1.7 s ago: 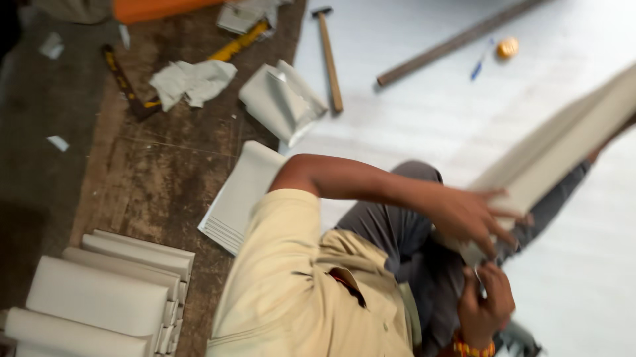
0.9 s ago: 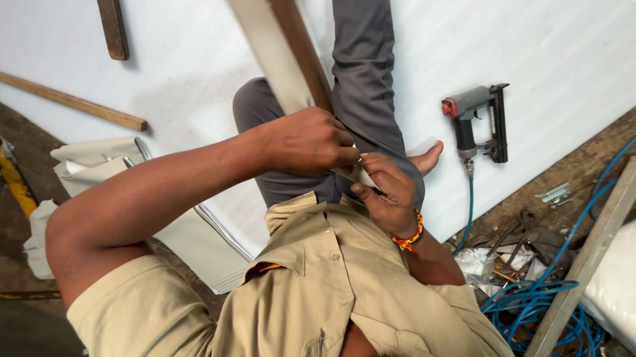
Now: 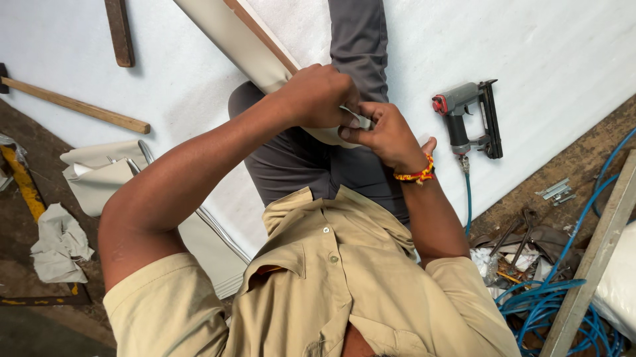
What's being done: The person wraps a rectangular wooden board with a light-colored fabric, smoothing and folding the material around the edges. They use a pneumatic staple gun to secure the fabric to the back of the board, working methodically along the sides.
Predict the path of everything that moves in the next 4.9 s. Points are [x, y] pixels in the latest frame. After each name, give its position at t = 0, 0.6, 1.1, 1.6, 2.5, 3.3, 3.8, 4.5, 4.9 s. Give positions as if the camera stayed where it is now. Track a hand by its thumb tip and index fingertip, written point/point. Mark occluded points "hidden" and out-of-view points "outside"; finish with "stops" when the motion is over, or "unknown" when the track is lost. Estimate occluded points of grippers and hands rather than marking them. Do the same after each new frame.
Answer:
wooden board wrapped in beige fabric: [248, 45] [259, 43] [287, 72] [335, 53] [306, 48] [290, 50] [295, 49] [293, 58] [293, 63]
left hand: [348, 124]/[348, 112] [361, 96]/[358, 74] [358, 148]/[303, 119] [355, 134]/[316, 95] [330, 124]/[297, 83] [304, 143]/[267, 99] [311, 128]/[276, 104] [307, 135]/[271, 107] [300, 136]/[264, 108]
right hand: [342, 134]/[339, 118] [351, 114]/[350, 106] [362, 132]/[348, 128] [360, 137]/[351, 133] [329, 133]/[323, 139] [313, 127]/[303, 136] [321, 130]/[315, 140] [441, 129]/[466, 115] [461, 144]/[462, 128]

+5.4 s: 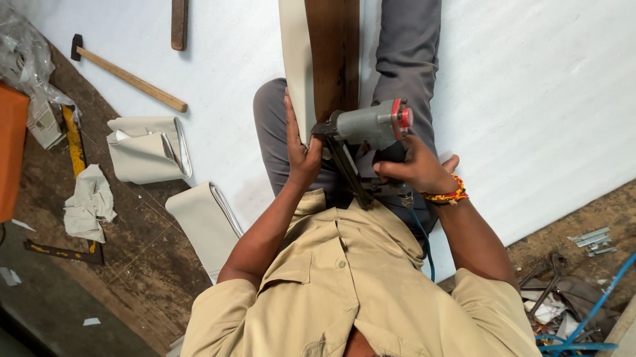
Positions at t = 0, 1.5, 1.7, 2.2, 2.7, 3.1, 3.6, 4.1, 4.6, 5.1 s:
wooden board wrapped in beige fabric: [320, 55] [320, 45] [320, 46] [320, 43] [316, 43] [331, 36] [346, 30] [341, 31] [330, 43] [329, 44]
grey and red pneumatic staple gun: [366, 144] [363, 144] [364, 144] [363, 145] [476, 132] [494, 147] [489, 151] [489, 151] [489, 151] [471, 151]
left hand: [316, 132]/[284, 95] [316, 132]/[286, 89] [317, 131]/[286, 90] [317, 131]/[286, 90] [317, 124]/[283, 87] [325, 142]/[329, 131] [349, 139]/[351, 136] [348, 154]/[349, 134] [346, 145]/[338, 130] [336, 138]/[335, 123]
right hand: [379, 167]/[378, 141] [376, 166]/[380, 143] [376, 166]/[377, 143] [376, 166]/[377, 143] [453, 159]/[470, 130] [473, 157]/[495, 149] [356, 180]/[381, 149] [354, 157]/[372, 161] [393, 134]/[396, 133] [444, 159]/[462, 157]

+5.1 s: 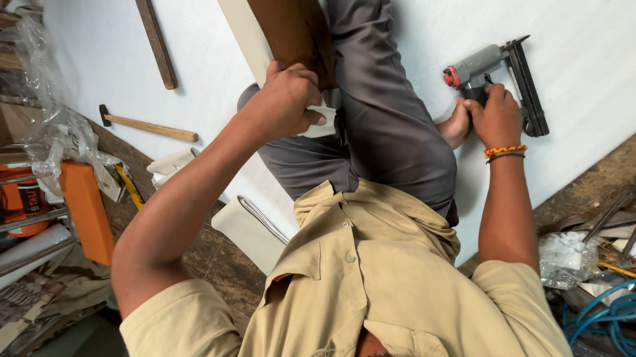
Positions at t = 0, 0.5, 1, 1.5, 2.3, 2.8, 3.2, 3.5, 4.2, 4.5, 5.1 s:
wooden board wrapped in beige fabric: [278, 35] [283, 33] [283, 31] [284, 27] [282, 6] outside outside outside outside outside [56, 94]
grey and red pneumatic staple gun: [495, 84] [536, 94] [379, 130] [382, 129] [422, 143] [546, 67] [467, 145] stops
left hand: [322, 125]/[316, 110] [323, 122]/[318, 108] [308, 115]/[308, 108] [300, 109]/[308, 107] [319, 106]/[322, 95] [252, 24]/[242, 14] outside outside [196, 33]/outside outside outside
right hand: [466, 103]/[488, 93] [517, 115]/[527, 109] [382, 163]/[375, 145] [379, 161]/[369, 148] [405, 151]/[405, 134] [504, 74]/[527, 52] outside outside unknown

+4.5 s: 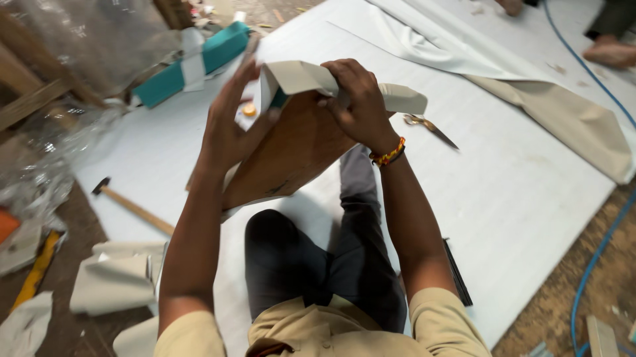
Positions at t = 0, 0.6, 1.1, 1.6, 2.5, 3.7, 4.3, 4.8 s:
wooden board wrapped in beige fabric: [298, 134] [253, 149] [272, 147] [279, 139] [292, 130] [294, 148] [300, 141] [320, 138]
grey and red pneumatic staple gun: [457, 273] [457, 273] [457, 273] [457, 273] [438, 265] [381, 140] [452, 239] [424, 282]
left hand: [270, 118]/[249, 70] [222, 72]/[226, 67] [289, 134]/[277, 119] [310, 136]/[286, 117] [302, 91]/[299, 73] [336, 115]/[337, 113] [315, 136]/[293, 79] [319, 141]/[307, 106]
right hand: [324, 102]/[326, 68] [248, 124]/[250, 73] [266, 114]/[262, 70] [316, 133]/[324, 94] [421, 279]/[435, 269] [395, 157]/[390, 134] [446, 256]/[461, 246] [406, 272]/[419, 273]

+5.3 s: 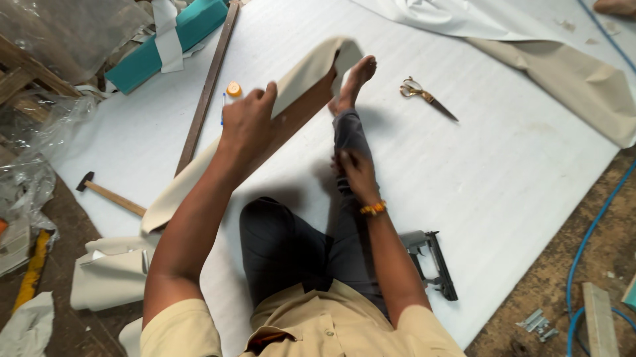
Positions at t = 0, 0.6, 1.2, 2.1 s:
wooden board wrapped in beige fabric: [260, 134] [235, 191] [246, 191] [246, 191]
left hand: [283, 119]/[272, 86] [252, 173]/[233, 151] [257, 176]/[250, 151] [255, 172]/[256, 155]
right hand: [344, 153]/[336, 155] [284, 101]/[278, 101] [290, 124]/[285, 129] [294, 117]/[293, 114]

